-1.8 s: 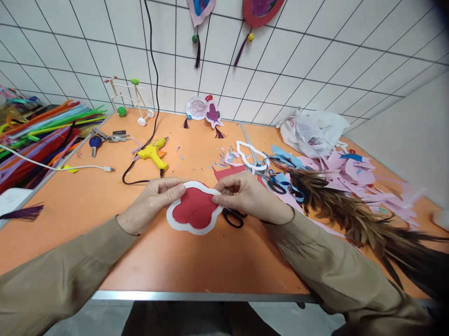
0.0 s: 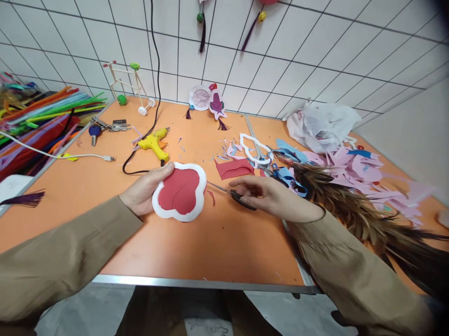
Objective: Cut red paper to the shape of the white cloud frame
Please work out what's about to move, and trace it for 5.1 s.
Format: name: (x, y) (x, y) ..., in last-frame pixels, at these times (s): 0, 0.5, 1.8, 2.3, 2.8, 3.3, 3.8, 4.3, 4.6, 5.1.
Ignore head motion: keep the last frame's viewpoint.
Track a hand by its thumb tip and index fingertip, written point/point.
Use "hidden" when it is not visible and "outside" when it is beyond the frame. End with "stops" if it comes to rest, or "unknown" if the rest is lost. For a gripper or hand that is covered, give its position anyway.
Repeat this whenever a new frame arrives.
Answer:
white cloud-shaped frame: (180, 191) (171, 207) (175, 207) (176, 210) (176, 210) (183, 209) (189, 212) (194, 216) stops
red paper cutout: (180, 191) (171, 207) (174, 206) (176, 208) (176, 209) (183, 210) (189, 213) (194, 217) stops
black-handled scissors: (232, 193) (238, 199) (235, 190) (233, 193) (231, 199) (234, 189) (237, 178) (227, 186) (227, 206) (228, 186)
left hand: (179, 163)/(187, 173) (181, 178)/(182, 188) (183, 179)/(185, 191) (179, 182)/(186, 197) (182, 181)/(186, 198) (191, 191)/(188, 203) (196, 196)/(195, 207) (201, 197)/(198, 210) (200, 199)/(196, 214) (201, 199)/(200, 210)
right hand: (238, 200)/(227, 190) (246, 191)/(229, 191) (239, 182)/(225, 182) (242, 186)/(224, 189) (237, 199)/(224, 196) unknown

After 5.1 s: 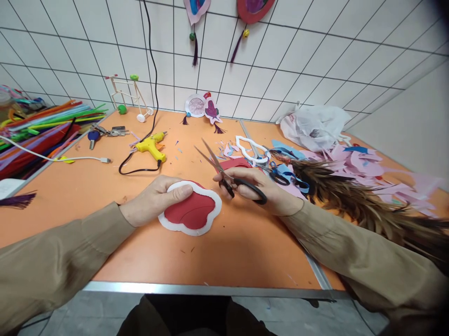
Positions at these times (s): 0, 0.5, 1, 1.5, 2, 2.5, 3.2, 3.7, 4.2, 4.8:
white cloud-shaped frame: (189, 208) (195, 206) (195, 206) (195, 207) (194, 202) (177, 214) (172, 223) (180, 230) (181, 230) (179, 227)
red paper cutout: (189, 209) (195, 207) (195, 207) (195, 208) (194, 202) (177, 215) (171, 223) (179, 230) (179, 231) (178, 227)
black-handled scissors: (224, 175) (222, 174) (222, 176) (220, 177) (223, 175) (213, 189) (236, 184) (237, 188) stops
left hand: (196, 188)/(196, 204) (202, 185)/(204, 200) (202, 184)/(203, 202) (198, 185)/(196, 198) (196, 180)/(198, 193) (189, 188)/(186, 199) (187, 218)/(190, 201) (199, 226)/(204, 207) (198, 228)/(201, 211) (206, 215)/(212, 196)
right hand: (233, 195)/(214, 184) (212, 196)/(212, 176) (212, 197)/(212, 177) (214, 196)/(210, 178) (213, 194)/(213, 175) (209, 209)/(203, 191) (235, 172)/(230, 176) (236, 173)/(231, 178) (236, 175)/(228, 184) (235, 178)/(227, 184)

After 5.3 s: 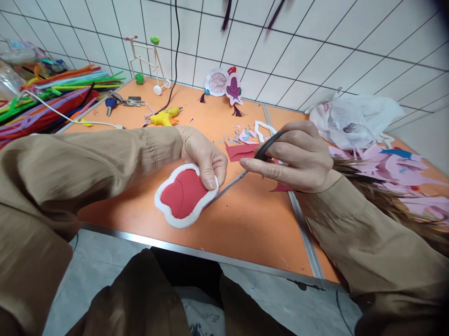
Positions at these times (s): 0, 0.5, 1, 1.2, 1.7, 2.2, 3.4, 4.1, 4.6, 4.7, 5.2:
white cloud-shaped frame: (185, 195) (187, 186) (218, 165) (215, 165) (212, 164) (215, 164) (228, 141) (233, 134) (231, 135) stops
red paper cutout: (184, 194) (186, 185) (218, 166) (215, 166) (212, 165) (215, 165) (227, 143) (233, 135) (231, 137) stops
black-handled scissors: (247, 171) (256, 160) (255, 134) (255, 136) (247, 150) (248, 157) hidden (262, 130) (262, 131) stops
left hand: (212, 196)/(202, 191) (219, 175)/(220, 158) (227, 140)/(220, 156) (218, 140)/(213, 159) (212, 142)/(213, 156) (220, 141)/(223, 155) (238, 123)/(238, 134) (243, 115)/(248, 121) (239, 117)/(243, 124) (240, 117)/(245, 124) (241, 119)/(243, 127)
right hand: (252, 159)/(237, 160) (256, 151)/(243, 147) (252, 143)/(242, 138) (253, 150)/(239, 142) (265, 163)/(231, 168) (249, 177)/(230, 168) unknown

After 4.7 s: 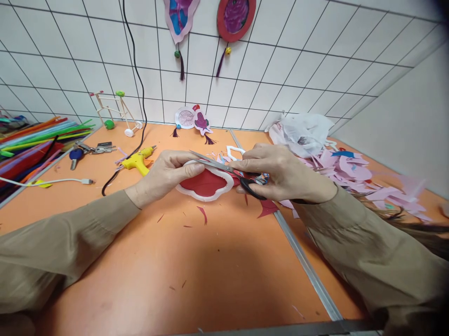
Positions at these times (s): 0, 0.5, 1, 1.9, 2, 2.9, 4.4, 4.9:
white cloud-shaped frame: (204, 181) (202, 180) (200, 182) (197, 177) (197, 177) (202, 178) (190, 166) (190, 165)
red paper cutout: (204, 183) (202, 182) (200, 184) (197, 178) (197, 178) (202, 180) (190, 168) (190, 166)
black-handled scissors: (232, 171) (232, 171) (231, 171) (234, 165) (235, 163) (227, 149) (221, 159) (225, 140)
left hand: (208, 165)/(215, 167) (209, 166)/(214, 170) (211, 168)/(214, 173) (201, 154)/(198, 169) (202, 153)/(201, 167) (213, 157)/(213, 165) (199, 150)/(195, 161) (200, 144)/(193, 156)
right hand: (236, 185)/(226, 177) (237, 184)/(226, 175) (239, 183)/(228, 177) (236, 184)/(225, 174) (234, 181)/(223, 169) (223, 170)/(213, 151) (225, 172)/(211, 170) (223, 157)/(208, 149)

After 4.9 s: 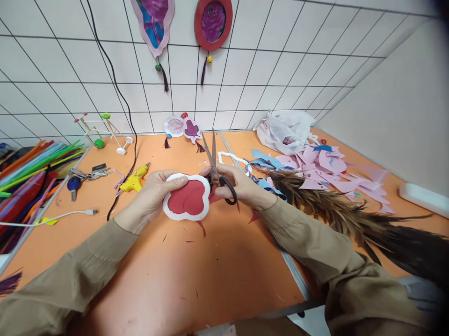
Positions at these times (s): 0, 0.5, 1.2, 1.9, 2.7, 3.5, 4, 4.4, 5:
white cloud-shaped frame: (187, 197) (194, 201) (195, 204) (199, 191) (188, 178) (176, 165) (174, 159) (167, 140) (171, 142)
red paper cutout: (187, 198) (194, 202) (195, 205) (199, 191) (188, 178) (176, 165) (174, 159) (166, 141) (170, 142)
black-handled scissors: (215, 172) (215, 176) (211, 174) (219, 164) (222, 156) (203, 177) (200, 202) (195, 233) (195, 225)
left hand: (193, 178)/(188, 186) (197, 182)/(193, 188) (200, 184)/(197, 189) (195, 182)/(194, 190) (181, 173)/(183, 179) (168, 162)/(171, 170) (161, 159)/(162, 159) (149, 148)/(154, 143) (148, 148)/(163, 145)
right hand: (214, 192)/(201, 177) (213, 181)/(208, 178) (208, 188)/(202, 170) (213, 177)/(211, 163) (216, 164)/(216, 157) (205, 185)/(200, 184) (204, 208)/(206, 207) (194, 241)/(188, 231) (202, 235)/(198, 226)

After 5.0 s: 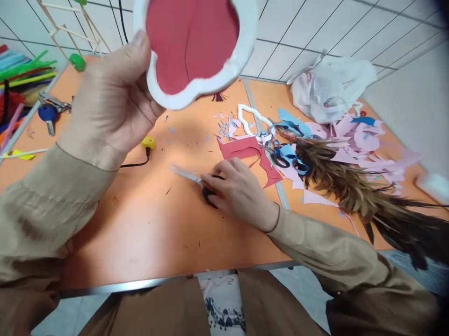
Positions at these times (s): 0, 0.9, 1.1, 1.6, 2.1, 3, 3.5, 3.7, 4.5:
white cloud-shaped frame: (194, 33) (208, 121) (209, 124) (208, 119) (209, 123) (198, 135) (216, 128) (214, 130) (209, 147)
red paper cutout: (192, 33) (208, 121) (209, 124) (208, 119) (209, 123) (219, 133) (215, 127) (213, 130) (224, 142)
black-handled scissors: (202, 182) (207, 170) stops
left hand: (148, 44)/(181, 34) (199, 112)/(197, 125) (199, 112)/(198, 125) (193, 111)/(196, 122) (195, 119)/(196, 129) (197, 122)/(192, 130) (200, 119)/(201, 130) (198, 120)/(201, 134) (201, 128)/(209, 135)
right hand: (208, 193)/(204, 185) (222, 147)/(221, 156) (244, 111)/(233, 126) (239, 111)/(233, 132) (240, 111)/(232, 134) (254, 114)/(236, 137) (246, 113)/(236, 137) (250, 113)/(234, 135) (258, 116)/(244, 139)

